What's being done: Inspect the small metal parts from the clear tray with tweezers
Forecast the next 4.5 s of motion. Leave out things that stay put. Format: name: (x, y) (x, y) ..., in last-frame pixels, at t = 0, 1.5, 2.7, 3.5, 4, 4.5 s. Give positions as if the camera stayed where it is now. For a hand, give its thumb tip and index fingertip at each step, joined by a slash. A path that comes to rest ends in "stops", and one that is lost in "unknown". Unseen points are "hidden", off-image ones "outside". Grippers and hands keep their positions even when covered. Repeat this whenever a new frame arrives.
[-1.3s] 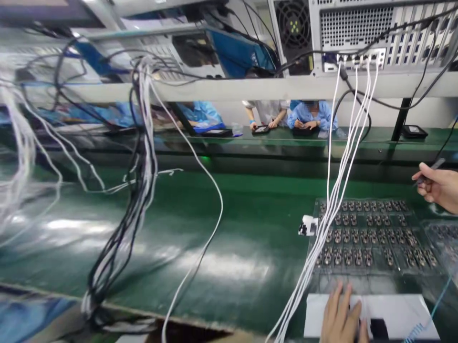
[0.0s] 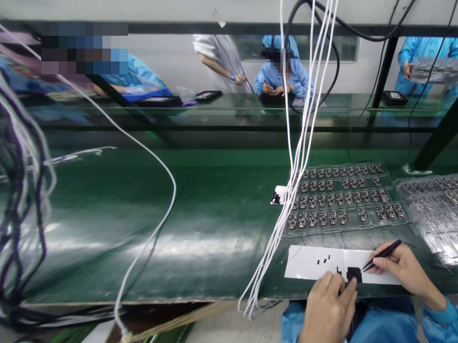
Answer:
black tweezers: (382, 255) (366, 251) (413, 253) (417, 254) (402, 243) (394, 247)
small metal part: (343, 216) (343, 216) hidden (350, 200) (369, 250) (368, 254)
left hand: (351, 291)/(358, 278) (356, 293)/(356, 275) (363, 217)/(360, 216) (352, 203)/(354, 208) (376, 257)/(368, 254) (373, 265)/(370, 256)
right hand: (373, 258)/(373, 258) (356, 257)/(360, 256) (408, 253)/(402, 252) (413, 252)/(407, 253) (397, 242)/(393, 242) (386, 247)/(384, 249)

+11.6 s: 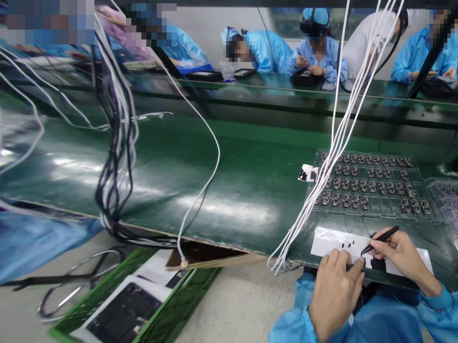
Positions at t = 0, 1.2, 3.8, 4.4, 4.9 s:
black tweezers: (380, 240) (391, 236) (442, 250) (429, 239) (420, 241)
small metal part: (406, 205) (406, 205) (402, 224) (401, 239) (402, 240)
left hand: (361, 276)/(365, 261) (356, 275)/(364, 260) (396, 219)/(382, 214) (404, 245)/(395, 244) (406, 254)/(401, 246)
right hand: (370, 242)/(373, 242) (385, 230)/(385, 235) (448, 242)/(432, 244) (425, 235)/(421, 236) (412, 237)/(408, 241)

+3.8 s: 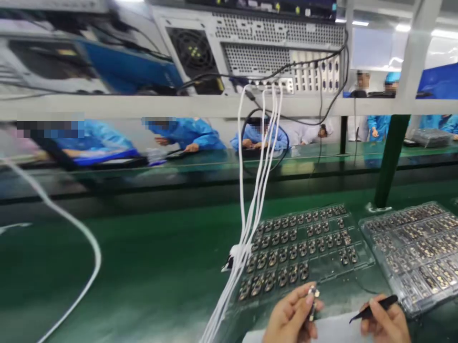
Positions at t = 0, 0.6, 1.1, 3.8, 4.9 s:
black tweezers: (374, 308) (365, 298) (358, 304) (367, 238) hidden
small metal part: (313, 301) (329, 318) (331, 321) (348, 252) hidden
left hand: (315, 294)/(316, 286) (339, 321)/(340, 321) (341, 334)/(345, 321) unknown
right hand: (374, 295)/(368, 303) (359, 294)/(360, 296) (348, 303)/(350, 309) (351, 247)/(360, 259) unknown

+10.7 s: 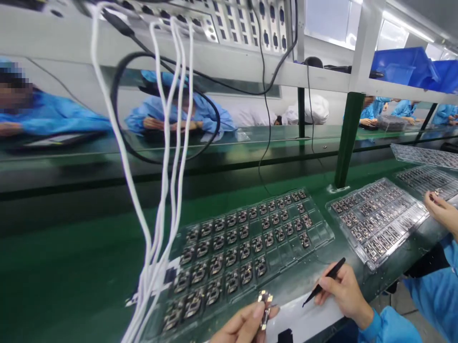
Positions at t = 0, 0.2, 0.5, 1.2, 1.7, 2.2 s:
black tweezers: (324, 281) (325, 276) (324, 276) (315, 287) (314, 288) (314, 293)
small metal part: hidden (274, 309) (284, 310) (283, 312) stops
right hand: (318, 281)/(320, 283) (323, 273)/(324, 275) (318, 274)/(320, 275) (305, 289)/(308, 292) (303, 291)/(307, 294) (300, 300)/(303, 303)

